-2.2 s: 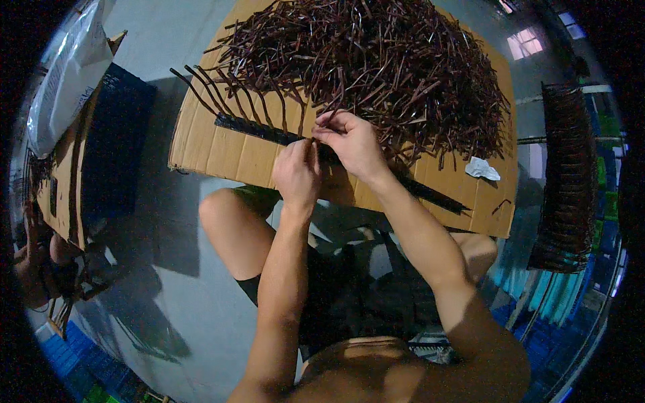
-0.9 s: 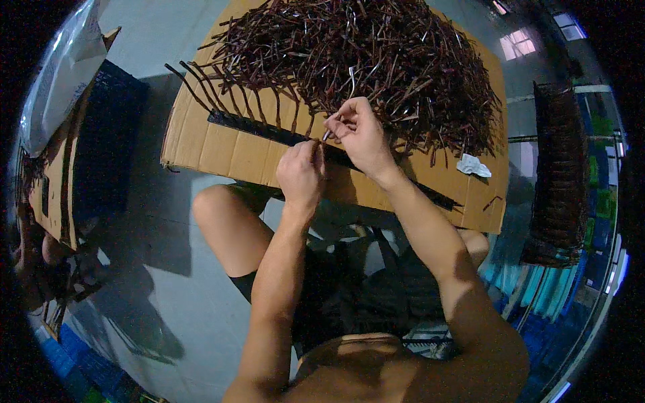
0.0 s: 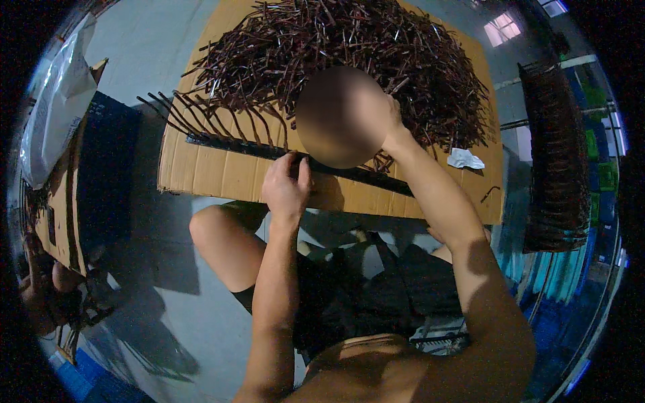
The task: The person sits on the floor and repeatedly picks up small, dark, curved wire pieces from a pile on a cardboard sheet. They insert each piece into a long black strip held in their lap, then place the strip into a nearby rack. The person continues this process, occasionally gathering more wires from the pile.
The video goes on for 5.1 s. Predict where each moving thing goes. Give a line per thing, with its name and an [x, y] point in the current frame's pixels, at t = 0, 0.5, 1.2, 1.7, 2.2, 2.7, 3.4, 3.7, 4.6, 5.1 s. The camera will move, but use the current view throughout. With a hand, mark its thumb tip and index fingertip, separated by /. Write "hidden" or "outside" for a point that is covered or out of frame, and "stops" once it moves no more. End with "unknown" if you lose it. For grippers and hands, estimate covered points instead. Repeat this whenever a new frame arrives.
long black strip: [314, 164] [311, 164] [302, 164] [300, 164] [310, 167] [309, 168] [320, 169] [317, 172] [307, 164] [306, 166]
dark curved wire piece: hidden hidden [302, 136] [292, 133] [289, 131] [282, 135] hidden hidden hidden hidden
dark curved wire piece: hidden hidden hidden hidden [320, 140] [303, 140] [302, 137] [299, 138] hidden hidden
dark curved wire piece: hidden hidden hidden hidden hidden hidden hidden [360, 144] [338, 130] [310, 141]
left hand: [302, 160]/[294, 155] [303, 157]/[293, 152] [289, 158]/[285, 157] [290, 159]/[285, 159] [303, 162]/[298, 160] [300, 166]/[293, 163] [314, 163]/[306, 158] [310, 163]/[300, 157] [303, 158]/[297, 157] [303, 161]/[298, 161]
right hand: [358, 105]/[356, 98] [354, 97]/[349, 93] [294, 135]/[296, 137] [288, 152]/[291, 145] [309, 144]/[308, 143] [309, 154]/[303, 136] [369, 130]/[366, 122] [366, 132]/[363, 125] [330, 135]/[329, 135] [306, 153]/[311, 146]

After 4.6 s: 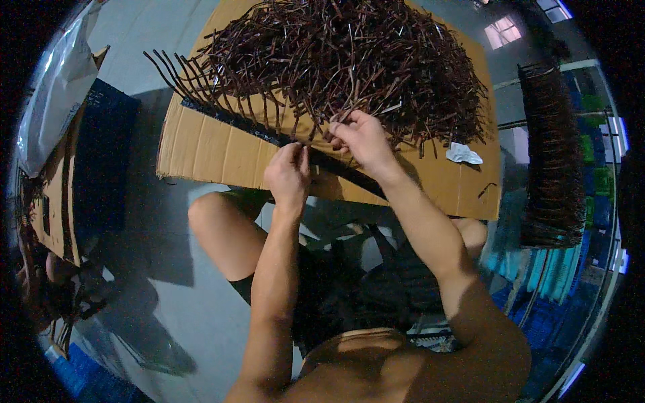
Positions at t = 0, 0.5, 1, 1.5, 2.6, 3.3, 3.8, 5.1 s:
long black strip: [308, 153] [308, 155] [314, 153] [296, 148] [295, 144] [297, 146] [299, 147] [294, 147]
dark curved wire piece: [341, 120] [313, 129] [311, 125] hidden hidden hidden hidden hidden
dark curved wire piece: hidden hidden [333, 134] [314, 130] hidden hidden hidden hidden
dark curved wire piece: hidden hidden hidden hidden hidden [382, 113] [369, 117] [321, 136]
left hand: [304, 147]/[299, 146] [305, 150]/[300, 150] [315, 155]/[309, 150] [306, 154]/[299, 155] [319, 152]/[315, 151] [310, 153]/[302, 151] [319, 153]/[310, 151] [313, 156]/[308, 152]
right hand: [332, 124]/[331, 125] [309, 141]/[313, 134] [319, 141]/[323, 139] [319, 153]/[320, 138] [330, 138]/[347, 123] [385, 117]/[382, 107] [375, 115]/[369, 121] [320, 148]/[322, 141]

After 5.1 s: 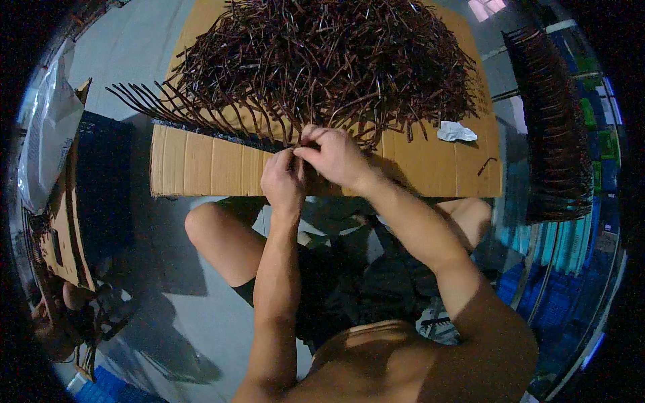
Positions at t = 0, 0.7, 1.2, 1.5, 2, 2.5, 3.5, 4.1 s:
dark curved wire piece: hidden [347, 99] [304, 133] [293, 129] hidden hidden hidden hidden
dark curved wire piece: hidden hidden hidden [329, 134] [336, 119] [312, 137] [308, 140] hidden
left hand: [297, 155]/[291, 151] [295, 152]/[287, 149] [297, 153]/[293, 150] [294, 152]/[288, 151] [305, 154]/[299, 153] [306, 154]/[302, 156] stops
right hand: [300, 147]/[302, 139] [340, 108]/[344, 103] [300, 144]/[301, 136] [336, 133]/[329, 126] [340, 117]/[342, 114] [308, 148]/[313, 140] [322, 137]/[325, 121] [309, 146]/[317, 142]

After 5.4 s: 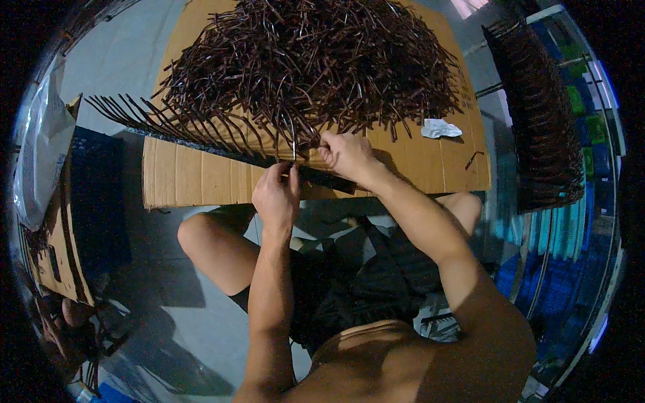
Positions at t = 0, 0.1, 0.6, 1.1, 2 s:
long black strip: [242, 157] [238, 157] [237, 157] [231, 156] [227, 156]
dark curved wire piece: hidden hidden [296, 141] [298, 134] [276, 139]
left hand: [292, 168]/[285, 168] [288, 167]/[280, 168] [283, 166]/[276, 166] [283, 164]/[277, 164] [276, 167]/[274, 168]
right hand: [321, 150]/[323, 146] [331, 144]/[333, 141] [296, 145]/[301, 149] [290, 142]/[291, 139] [292, 135]/[293, 129]

